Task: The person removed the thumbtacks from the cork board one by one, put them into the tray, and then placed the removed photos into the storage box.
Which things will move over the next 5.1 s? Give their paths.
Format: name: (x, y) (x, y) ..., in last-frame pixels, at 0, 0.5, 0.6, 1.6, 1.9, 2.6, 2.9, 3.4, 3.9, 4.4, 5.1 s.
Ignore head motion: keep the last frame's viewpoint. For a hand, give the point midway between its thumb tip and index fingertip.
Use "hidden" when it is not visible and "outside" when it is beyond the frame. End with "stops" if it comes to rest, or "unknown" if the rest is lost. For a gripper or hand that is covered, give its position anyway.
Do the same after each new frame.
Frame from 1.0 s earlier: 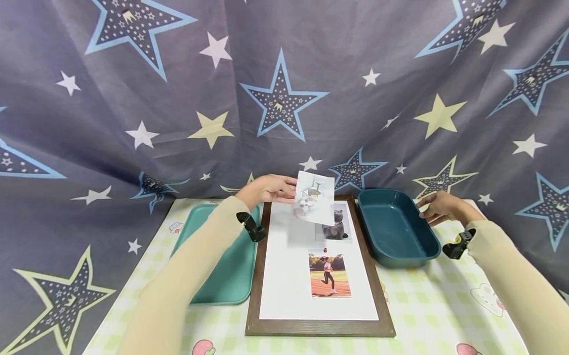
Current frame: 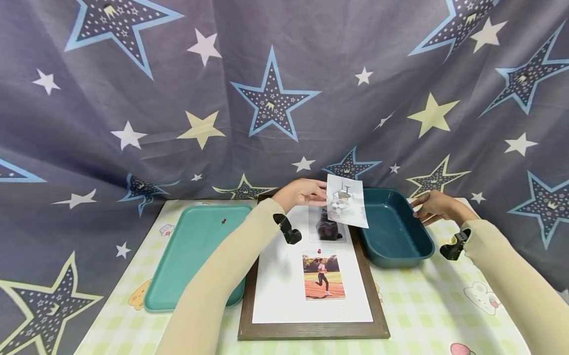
white still-life photo: (347, 201) (354, 197) (355, 197) (366, 207) (370, 209) (378, 218) (378, 218) (384, 223) (390, 229) stops
left hand: (320, 191) (328, 186) (330, 186) (346, 198) (348, 201) (354, 209) (356, 209) (363, 213) (367, 211) stops

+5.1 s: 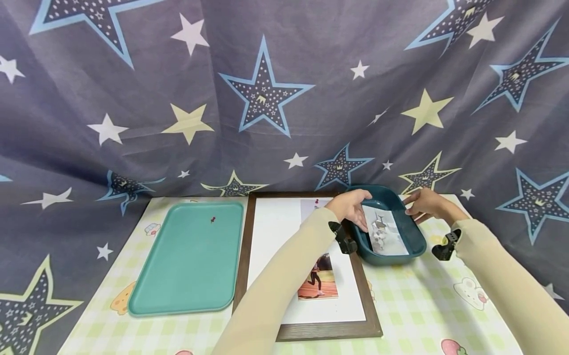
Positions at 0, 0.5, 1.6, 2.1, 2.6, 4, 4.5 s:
left hand: (359, 205) (359, 205) (360, 207) (361, 207) (346, 204) (297, 229) (298, 236)
right hand: (395, 208) (395, 209) (395, 208) (395, 208) (395, 203) (315, 217) (309, 240)

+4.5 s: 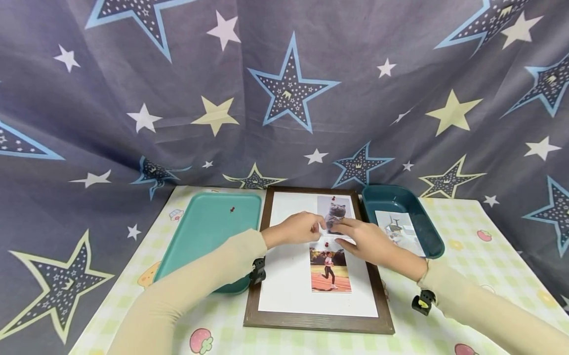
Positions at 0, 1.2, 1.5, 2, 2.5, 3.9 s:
left hand: (315, 231) (321, 242) (321, 241) (319, 243) stops
right hand: (326, 235) (323, 267) stops

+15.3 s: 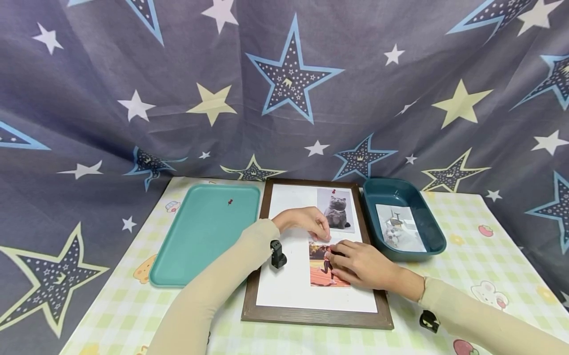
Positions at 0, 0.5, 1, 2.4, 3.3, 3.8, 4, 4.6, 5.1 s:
red thumbtack: (326, 239) (327, 239) (326, 237) (327, 236) (327, 237) (329, 233) (330, 231) (319, 217) (290, 207)
left hand: (320, 238) (321, 238) (318, 238) (318, 236) (319, 235) (321, 232) (322, 229) (312, 215) (283, 204)

